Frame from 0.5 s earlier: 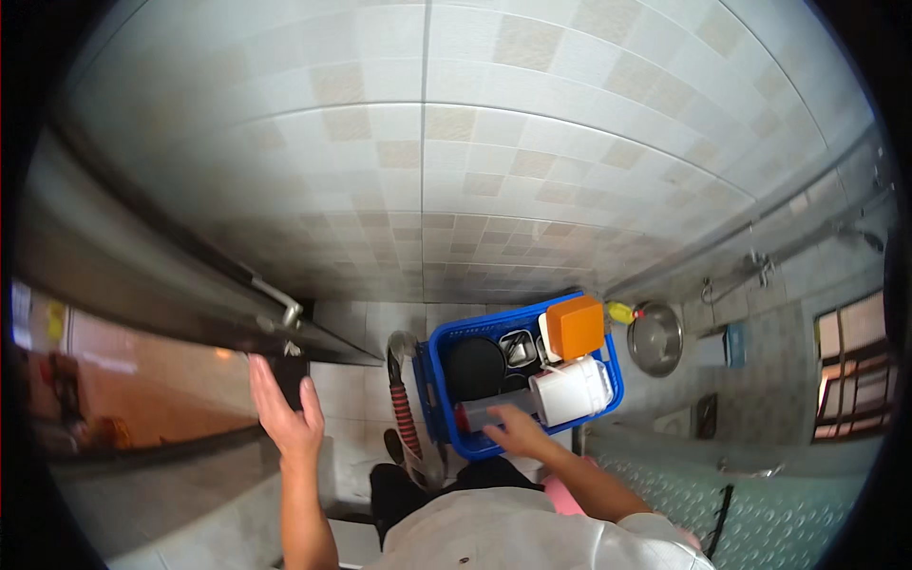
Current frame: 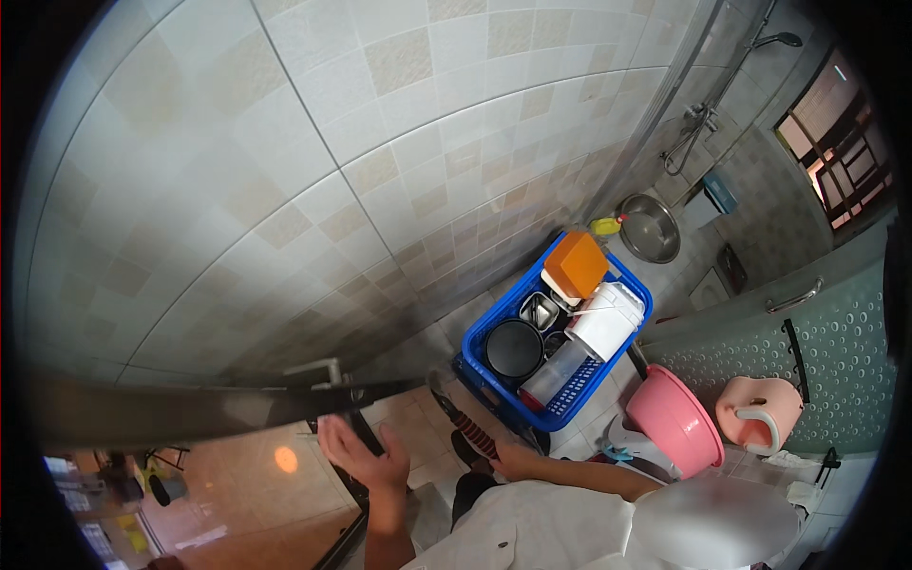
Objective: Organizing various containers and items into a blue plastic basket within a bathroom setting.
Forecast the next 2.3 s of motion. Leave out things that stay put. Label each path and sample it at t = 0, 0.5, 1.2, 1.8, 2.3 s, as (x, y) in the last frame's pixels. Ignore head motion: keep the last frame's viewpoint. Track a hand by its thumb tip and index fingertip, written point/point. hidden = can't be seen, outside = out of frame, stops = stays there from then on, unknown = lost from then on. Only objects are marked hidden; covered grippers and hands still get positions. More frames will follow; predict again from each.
frosted glass door with dark metal frame: (200, 408) (177, 312) (213, 352) (199, 348) (191, 344)
trolley with red-striped handle and blue basket: (534, 349) (526, 359) (529, 363) (512, 348) (524, 344)
left hand: (377, 431)/(333, 419) (369, 373)/(330, 345) (375, 352)/(365, 327) (344, 378)/(333, 349) (340, 399)/(327, 357)
right hand: (492, 462)/(499, 448) (522, 441)/(533, 427) (547, 416)/(548, 403) (525, 392)/(530, 389) (519, 403)/(528, 402)

